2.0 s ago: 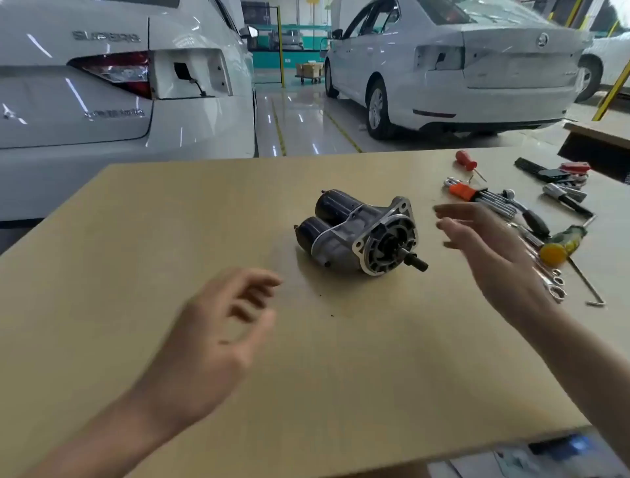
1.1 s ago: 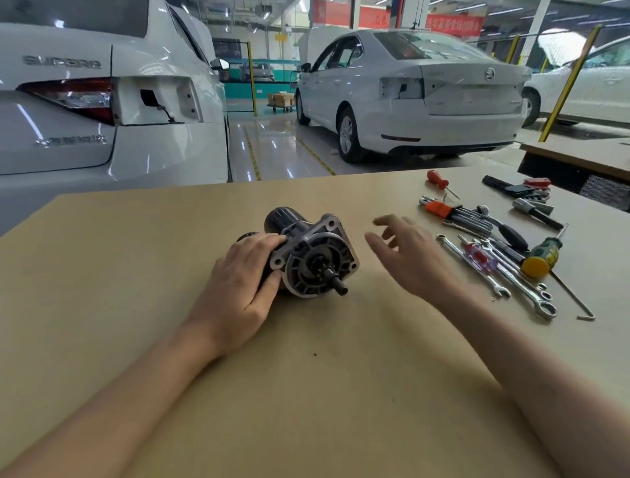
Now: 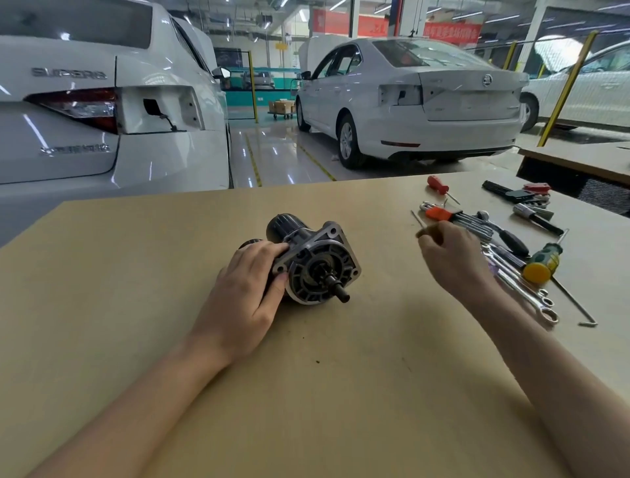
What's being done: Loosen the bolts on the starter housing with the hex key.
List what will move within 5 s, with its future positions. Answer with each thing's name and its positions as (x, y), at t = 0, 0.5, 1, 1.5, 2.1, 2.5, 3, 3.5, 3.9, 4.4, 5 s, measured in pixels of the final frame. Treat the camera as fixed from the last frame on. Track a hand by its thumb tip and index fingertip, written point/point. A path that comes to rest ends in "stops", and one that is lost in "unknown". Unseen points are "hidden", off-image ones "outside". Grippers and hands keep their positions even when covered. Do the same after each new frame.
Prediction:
starter motor: (307, 259) (307, 260) (308, 259) (296, 259) (277, 264) (277, 263) (267, 265) stops
silver L-shaped hex key: (423, 226) hidden hidden hidden (407, 232) (348, 229) (296, 249) (295, 250) (297, 249) (301, 245) (292, 236)
bunch of silver wrenches with purple screwdriver: (514, 281) (482, 258) (407, 253) (388, 246) (401, 272) stops
left hand: (284, 274)/(288, 246) (284, 273)/(288, 245) (285, 273)/(288, 246) (266, 272)/(271, 246) (247, 274)/(257, 247) (246, 275)/(260, 248) (264, 282)/(263, 242) (273, 277)/(264, 247) (277, 270)/(268, 243) (273, 261)/(267, 245) (272, 262)/(266, 245)
right hand: (426, 238)/(420, 244) (459, 254)/(493, 262) (395, 249)/(414, 251) (362, 248)/(395, 254) (379, 236)/(418, 257) (361, 198)/(332, 223) (320, 229)/(319, 236) (316, 233)/(318, 242) (317, 233)/(322, 238) (314, 230)/(318, 238) (316, 225)/(321, 222)

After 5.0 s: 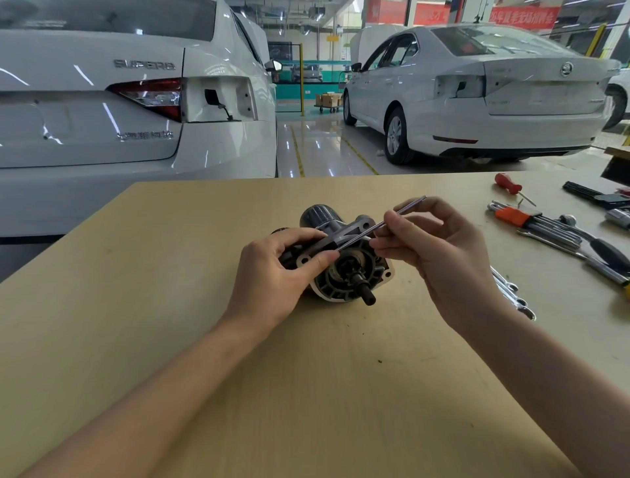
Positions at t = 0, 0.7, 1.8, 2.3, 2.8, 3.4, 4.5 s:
starter motor: (331, 254) (338, 255) (345, 223) (342, 224) (344, 225) (347, 216) (362, 243)
silver L-shaped hex key: (379, 226) (454, 316) (428, 213) (422, 212) (421, 215) (430, 208) (428, 237)
left hand: (336, 253)/(332, 234) (328, 260)/(325, 235) (291, 237)/(312, 217) (294, 238)/(320, 217) (314, 207)/(332, 189) (290, 227)/(311, 219) (350, 284)/(330, 214)
right hand: (391, 217)/(394, 214) (373, 286)/(377, 281) (383, 204)/(382, 216) (378, 204)/(376, 215) (381, 210)/(376, 219) (405, 191)/(387, 213) (416, 217)/(395, 222)

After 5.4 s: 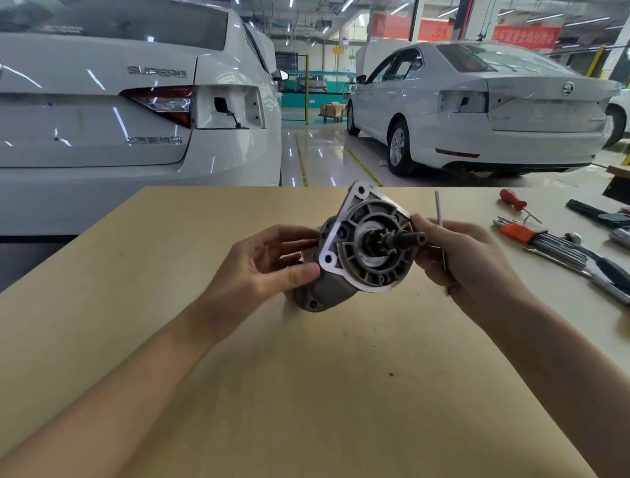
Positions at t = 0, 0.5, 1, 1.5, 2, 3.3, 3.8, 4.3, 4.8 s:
starter motor: (358, 246) (302, 232) (320, 264) (319, 263) (318, 264) (294, 262) (335, 250) (338, 226) (337, 242)
silver L-shaped hex key: (441, 232) (387, 210) (376, 242) (368, 243) (381, 253) (366, 247) (385, 246) (402, 244) (408, 221)
left hand: (328, 282)/(321, 232) (310, 264)/(294, 235) (303, 270)/(312, 261) (298, 248)/(316, 252) (298, 253)/(318, 255) (262, 224)/(295, 229) (311, 231)/(339, 231) (329, 261)/(320, 222) (328, 294)/(309, 238)
right hand: (411, 218)/(403, 242) (349, 157)/(332, 185) (349, 253)/(335, 250) (350, 249)/(335, 252) (358, 273)/(339, 245) (313, 270)/(318, 217) (374, 226)/(349, 251) (382, 235)/(360, 228) (379, 271)/(388, 269)

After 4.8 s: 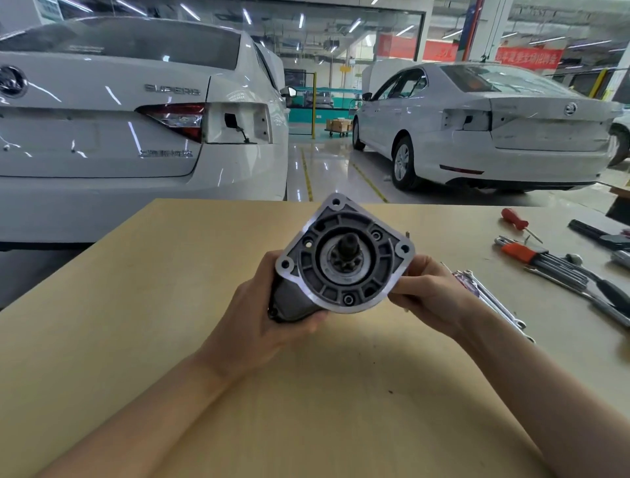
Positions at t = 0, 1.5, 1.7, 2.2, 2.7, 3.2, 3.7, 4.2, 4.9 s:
starter motor: (340, 260) (337, 289) (331, 288) (323, 290) (328, 291) (337, 296) (325, 291) stops
silver L-shaped hex key: (408, 241) (402, 282) (395, 289) (385, 285) (404, 291) (413, 282) (396, 285) stops
left hand: (330, 310)/(313, 256) (338, 307)/(328, 276) (337, 311)/(329, 281) (339, 321)/(316, 266) (338, 311)/(314, 259) (356, 288)/(348, 267) (332, 286)/(334, 268) (371, 309)/(328, 263) (372, 306)/(326, 265)
right hand: (380, 289)/(389, 287) (381, 304)/(367, 268) (371, 308)/(367, 280) (367, 321)/(359, 285) (381, 300)/(380, 275) (435, 237)/(428, 257) (422, 265)/(415, 272) (424, 270)/(413, 279) (388, 280)/(388, 285)

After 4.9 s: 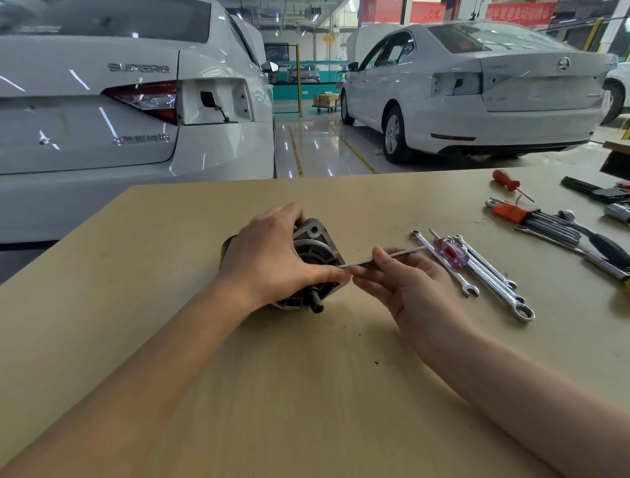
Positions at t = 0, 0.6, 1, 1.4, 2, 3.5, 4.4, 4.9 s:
starter motor: (305, 264) (305, 264) (282, 265) (283, 263) (301, 263) (297, 263) (289, 262) (292, 262)
silver L-shaped hex key: (381, 258) (377, 232) (287, 225) (307, 216) (375, 255) (380, 239) (379, 236) (378, 258)
left hand: (353, 277)/(305, 238) (354, 274)/(307, 241) (224, 189)/(279, 214) (219, 192)/(276, 219) (293, 233)/(303, 218) (293, 230)/(304, 222) (225, 206)/(280, 228) (232, 209)/(280, 227)
right hand: (370, 250)/(371, 255) (361, 235)/(364, 239) (305, 246)/(291, 221) (322, 241)/(311, 233) (373, 253)/(373, 250) (374, 232)/(374, 235) (373, 239)/(376, 231) (371, 254)/(372, 252)

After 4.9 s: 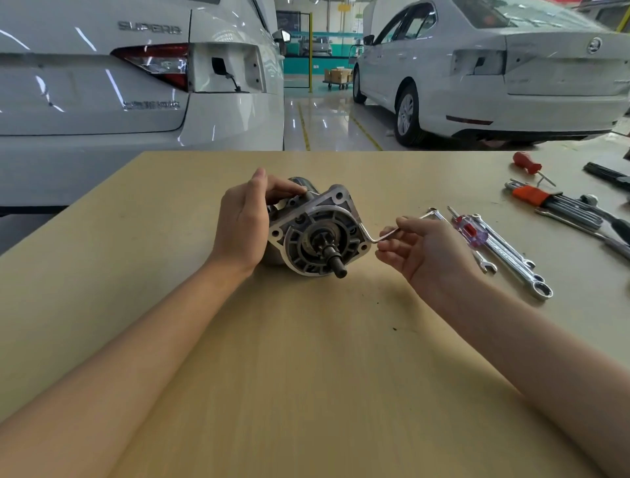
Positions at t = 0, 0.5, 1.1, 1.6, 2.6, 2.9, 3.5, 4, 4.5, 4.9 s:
silver L-shaped hex key: (399, 229) (395, 228) (396, 197) (304, 247) (399, 220) (404, 207) (346, 188) (387, 192) (398, 215) (398, 213)
right hand: (392, 225)/(394, 222) (387, 220)/(390, 219) (380, 195)/(388, 195) (354, 244)/(310, 225) (380, 226)/(381, 220) (378, 217)/(385, 216) (357, 221)/(348, 174) (382, 207)/(376, 193) (377, 233)/(383, 220) (375, 222)/(381, 216)

